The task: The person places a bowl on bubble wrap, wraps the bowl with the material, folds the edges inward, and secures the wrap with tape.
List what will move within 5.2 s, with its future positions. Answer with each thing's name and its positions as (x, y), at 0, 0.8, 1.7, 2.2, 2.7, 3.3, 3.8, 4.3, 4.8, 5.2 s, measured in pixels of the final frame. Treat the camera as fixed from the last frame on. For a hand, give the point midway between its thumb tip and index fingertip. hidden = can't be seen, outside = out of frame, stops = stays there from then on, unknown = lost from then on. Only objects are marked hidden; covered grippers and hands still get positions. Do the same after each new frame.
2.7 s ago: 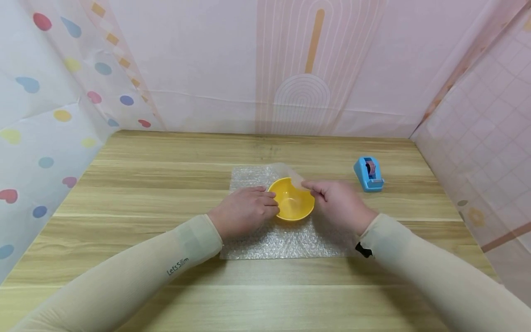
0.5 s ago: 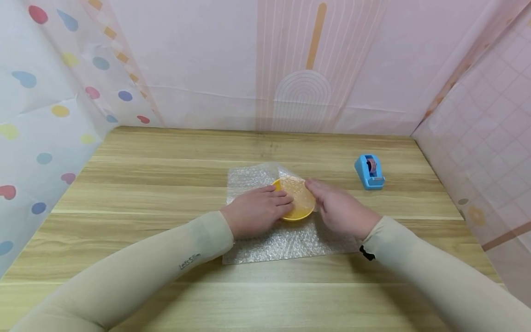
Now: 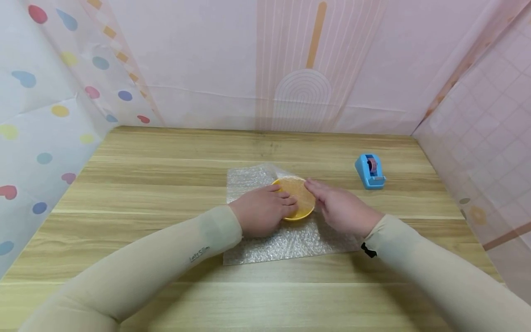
clear bubble wrap sheet: (288, 215) (287, 215) (287, 214) (287, 214) (285, 213) (283, 213) (278, 213) (275, 213) stops
right hand: (297, 191) (317, 200) (329, 222) (325, 209) (321, 201) (314, 194) (312, 186) (311, 200) (300, 207) (297, 210)

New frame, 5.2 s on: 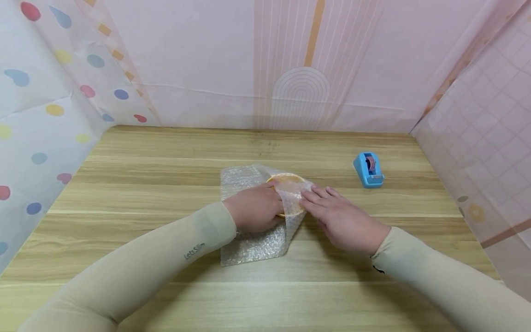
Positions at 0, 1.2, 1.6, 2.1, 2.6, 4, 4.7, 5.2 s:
clear bubble wrap sheet: (271, 213) (272, 213) (272, 213) (271, 213) (271, 213) (264, 209) (260, 207) (260, 207)
left hand: (272, 216) (277, 212) (276, 211) (275, 213) (274, 213) (264, 190) (224, 179) (224, 181)
right hand: (296, 209) (295, 210) (294, 210) (294, 207) (291, 202) (286, 209) stops

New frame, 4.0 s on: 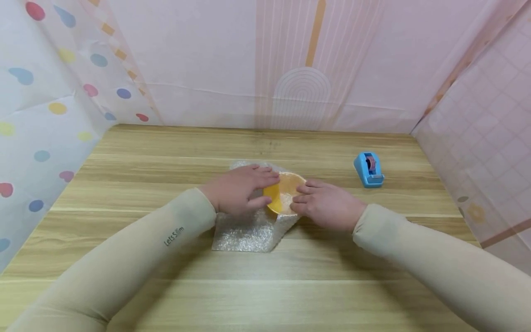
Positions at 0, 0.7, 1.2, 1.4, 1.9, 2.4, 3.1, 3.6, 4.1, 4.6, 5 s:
left hand: (264, 189) (225, 178) (225, 180) (229, 172) (227, 156) (237, 158) (245, 165) (256, 179) (265, 195) (265, 202) (266, 204)

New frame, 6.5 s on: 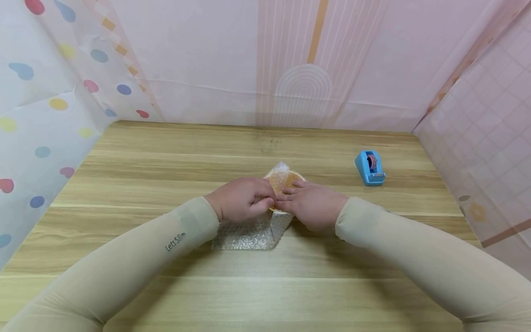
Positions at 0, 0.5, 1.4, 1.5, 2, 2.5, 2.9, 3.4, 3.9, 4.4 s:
yellow bowl: (285, 191) (284, 189) (291, 178) stops
clear bubble wrap sheet: (270, 207) (266, 206) (273, 194) (274, 194) (275, 190) (278, 189) (281, 187) (286, 184) stops
left hand: (261, 203) (248, 174) (234, 200) (234, 199) (235, 190) (243, 189) (244, 188) (256, 179) (260, 171) (263, 183)
right hand: (272, 206) (272, 205) (281, 191) stops

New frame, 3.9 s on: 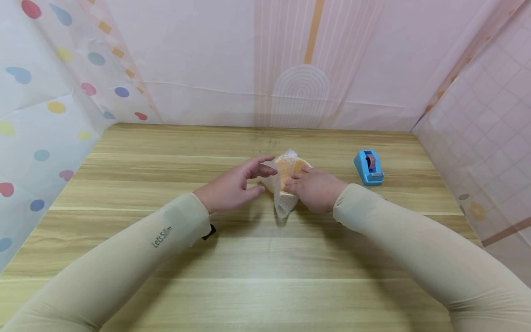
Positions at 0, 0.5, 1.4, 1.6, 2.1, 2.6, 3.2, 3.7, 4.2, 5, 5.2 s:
left hand: (258, 172) (262, 184) (266, 194) (266, 194) (269, 194) stops
right hand: (281, 192) (281, 192) (290, 182) (292, 179) (287, 182) (288, 186) (289, 188) (293, 176) (295, 179) stops

